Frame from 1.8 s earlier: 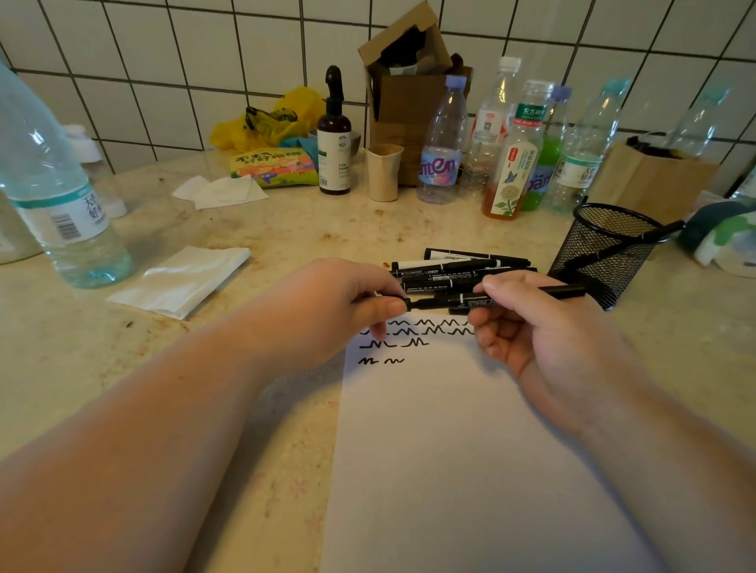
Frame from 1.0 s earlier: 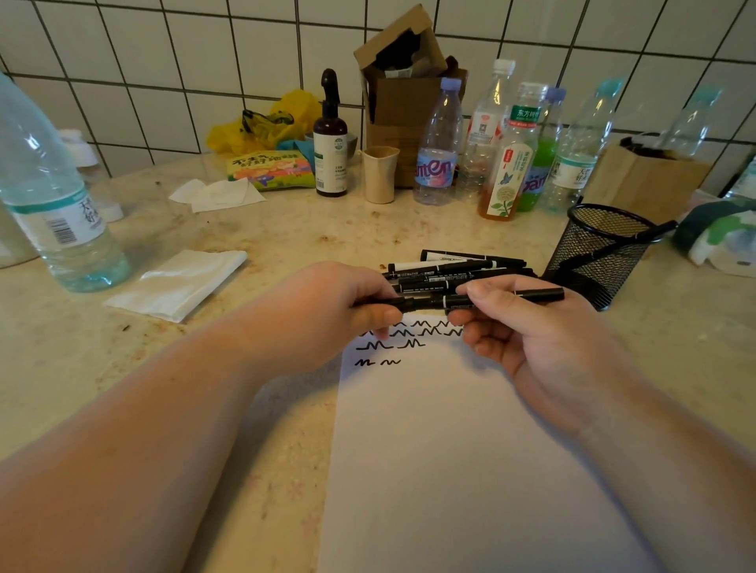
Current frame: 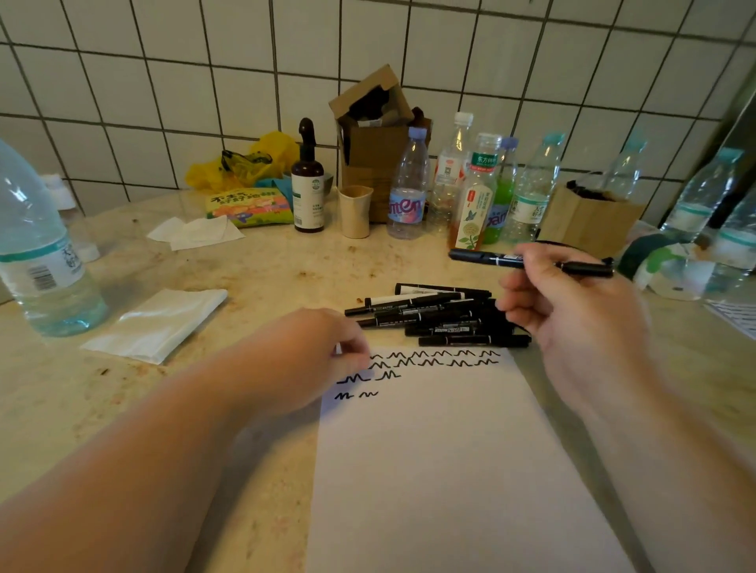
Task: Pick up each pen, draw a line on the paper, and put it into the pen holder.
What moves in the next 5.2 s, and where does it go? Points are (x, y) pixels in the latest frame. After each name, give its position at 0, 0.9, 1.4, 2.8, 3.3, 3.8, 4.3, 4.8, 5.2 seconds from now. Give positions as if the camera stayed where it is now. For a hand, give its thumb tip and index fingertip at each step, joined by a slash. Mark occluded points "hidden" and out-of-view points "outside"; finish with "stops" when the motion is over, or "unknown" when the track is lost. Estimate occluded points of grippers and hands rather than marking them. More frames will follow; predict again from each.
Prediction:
black marker pen: (530, 263) (557, 285) stops
black marker pen: (474, 341) (474, 341) (470, 339) (517, 340) (455, 364) (453, 367) (462, 365) (482, 340) (470, 339)
left hand: (373, 354)/(374, 359) (375, 359)/(369, 365) (370, 354)/(371, 362) (385, 363)/(360, 401) (373, 346)/(359, 367) (370, 344)/(355, 370) (370, 344)/(359, 368) (383, 344)/(381, 356) (378, 344)/(387, 346)
right hand: (528, 252)/(513, 249) (574, 229)/(571, 230) (476, 338)/(475, 332) (478, 331)/(490, 348) (426, 355)/(416, 371) (423, 358)/(414, 374) (433, 358)/(427, 376) (458, 318)/(453, 334) (461, 323)/(448, 333)

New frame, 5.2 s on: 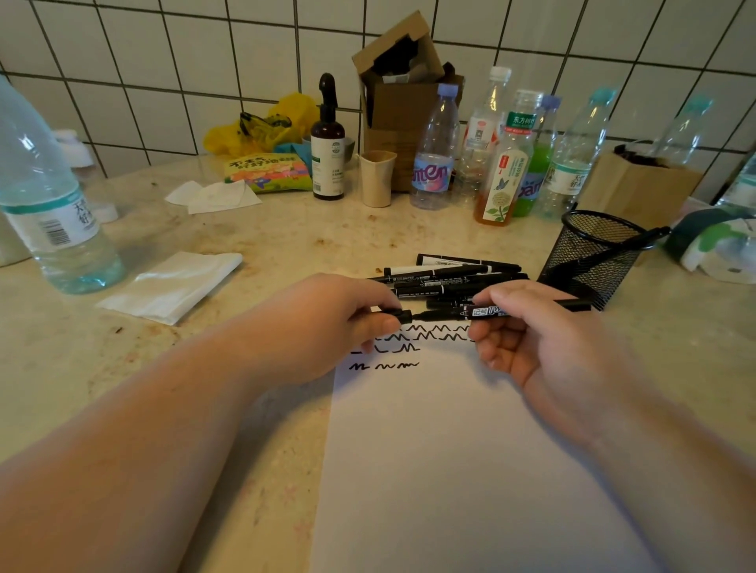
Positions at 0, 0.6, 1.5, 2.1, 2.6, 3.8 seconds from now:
black marker pen: (501, 311) (476, 313) (478, 310) (672, 228) (634, 241) (612, 252)
black marker pen: (480, 303) (480, 303) (480, 303) (480, 303) (480, 303) (504, 304)
left hand: (398, 315)/(407, 317) (407, 309)/(407, 325) (414, 308)/(418, 323) (400, 312)/(397, 333) (402, 313)/(395, 336) (400, 315)/(403, 331)
right hand: (490, 295)/(474, 304) (472, 306)/(460, 308) (468, 300)/(469, 312) (680, 225)/(670, 200) (653, 228)/(673, 207) (486, 310)/(496, 317)

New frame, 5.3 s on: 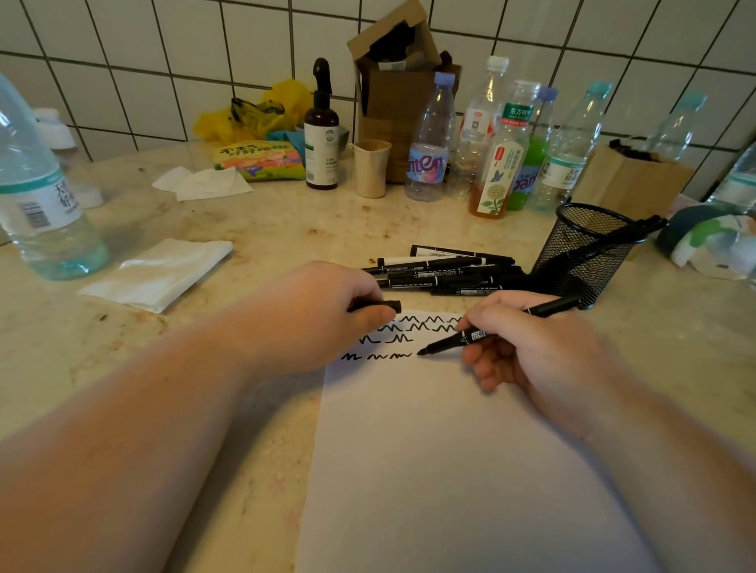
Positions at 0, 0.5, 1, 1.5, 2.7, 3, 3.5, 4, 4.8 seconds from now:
black marker pen: (501, 327) (499, 329) (520, 313) (509, 300) (478, 299) (546, 273) (659, 227) (582, 233) (582, 233)
left hand: (395, 306)/(382, 318) (394, 309)/(384, 320) (399, 309)/(392, 321) (397, 309)/(401, 314) (415, 298)/(417, 307) (395, 291)/(399, 293) (393, 308)/(387, 325) (394, 316)/(383, 334) (397, 316)/(388, 331)
right hand: (469, 312)/(458, 333) (468, 316)/(456, 336) (490, 295)/(481, 312) (501, 279)/(476, 292) (488, 285)/(464, 301) (524, 255)/(508, 256) (657, 207)/(649, 202) (615, 230)/(620, 212) (439, 279)/(439, 265)

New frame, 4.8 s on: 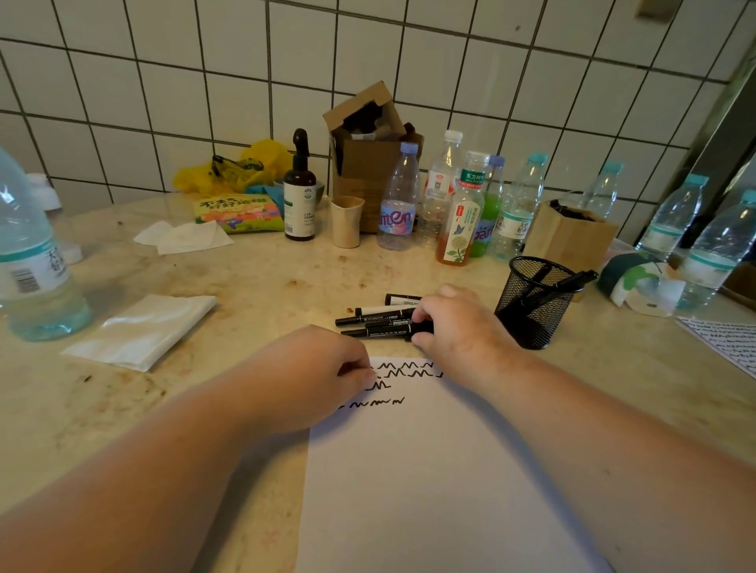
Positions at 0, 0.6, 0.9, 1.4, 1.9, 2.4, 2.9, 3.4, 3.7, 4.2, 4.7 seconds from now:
black marker pen: (393, 315) (446, 309) (470, 333) (469, 370) (517, 348) (482, 373) (483, 374) (502, 358) (490, 352) (444, 360) (461, 372)
left hand: (376, 365)/(368, 379) (376, 366)/(364, 382) (388, 359)/(382, 370) (421, 393)/(409, 406) (392, 338)/(381, 382) (372, 359)/(362, 371) (374, 358)/(360, 375) (376, 361)/(370, 371) (376, 365)/(381, 365) (388, 367)/(397, 361) (395, 377)/(394, 404)
right hand: (413, 327)/(412, 313) (441, 331)/(435, 323) (445, 361)/(448, 348) (458, 340)/(423, 371) (501, 334)/(472, 349) (448, 363)/(452, 384) (450, 366)/(456, 386) (470, 341)/(471, 357) (481, 330)/(464, 346) (463, 354)/(447, 352) (462, 358)/(452, 368)

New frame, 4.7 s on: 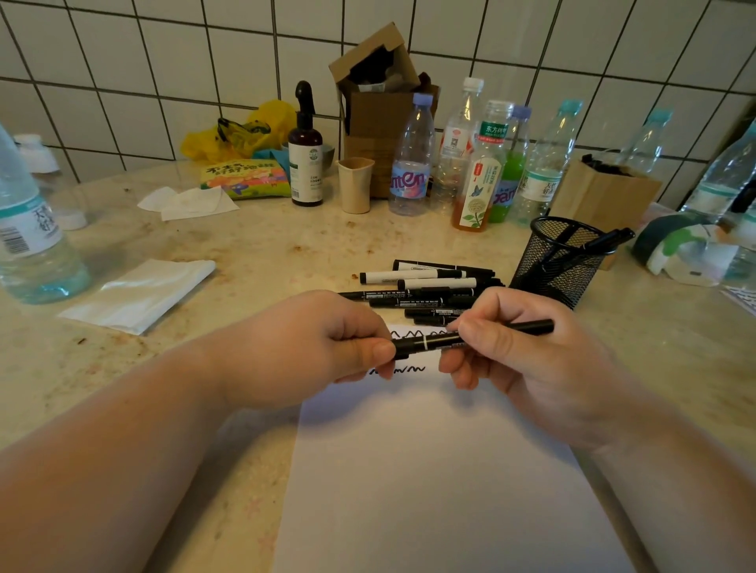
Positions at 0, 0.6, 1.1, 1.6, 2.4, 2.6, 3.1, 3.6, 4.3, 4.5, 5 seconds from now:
black marker pen: (463, 338) (501, 284) (611, 220) (595, 232) (571, 249) (571, 249) (571, 249) hidden hidden hidden hidden
black marker pen: (453, 320) (453, 320) (453, 320) (453, 320) (462, 260) (482, 289) (482, 322) (506, 331) (509, 337) (505, 337) (515, 337)
left hand: (393, 344)/(391, 372) (379, 323)/(380, 330) (376, 330)/(376, 344) (379, 336)/(381, 343) (378, 334)/(380, 341) (378, 335)/(381, 342) (410, 335)/(412, 337) (427, 345)/(419, 385) (380, 341)/(379, 341) stops
right hand: (465, 322)/(454, 334) (503, 287)/(482, 278) (610, 204)/(588, 209) (555, 226)/(553, 208) (486, 277)/(483, 272) (462, 307)/(458, 298) (472, 306)/(439, 318) (477, 323)/(469, 342) (471, 326)/(469, 345) (468, 331)/(468, 351) (481, 330)/(480, 349)

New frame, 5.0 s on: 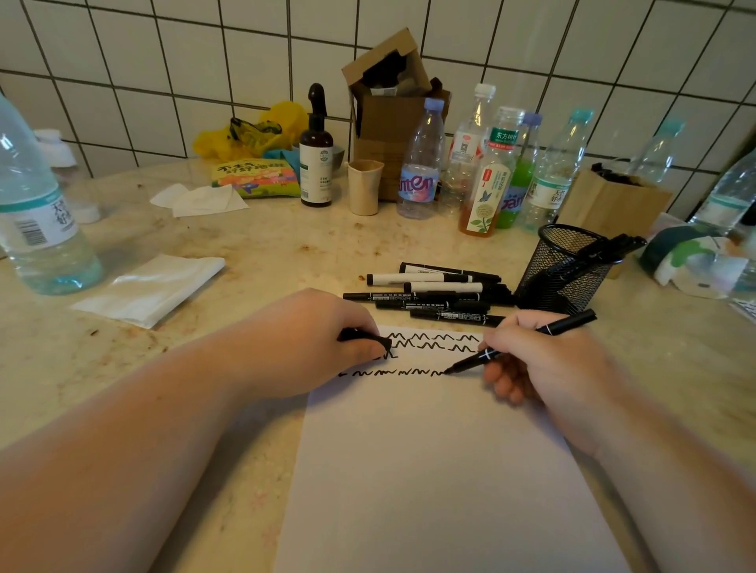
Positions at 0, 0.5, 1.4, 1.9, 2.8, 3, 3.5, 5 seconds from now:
black marker pen: (521, 343) (513, 318) (467, 335) (475, 334) (627, 227) (612, 232) (588, 258) (588, 258)
black marker pen: (461, 317) (461, 317) (461, 317) (461, 317) (461, 317) (461, 317) (461, 317) (508, 321)
left hand: (387, 342)/(383, 345) (385, 323)/(378, 345) (406, 336)/(407, 347) (409, 334)/(408, 344) (398, 320)/(399, 331) (396, 320)/(399, 329) (394, 323)/(399, 334) (426, 348)/(438, 325)
right hand: (487, 335)/(485, 354) (513, 298)/(486, 314) (477, 327)/(461, 330) (483, 328)/(466, 329) (627, 206)/(610, 208) (613, 198)/(593, 209) (487, 293)/(486, 304) (484, 306)/(445, 318)

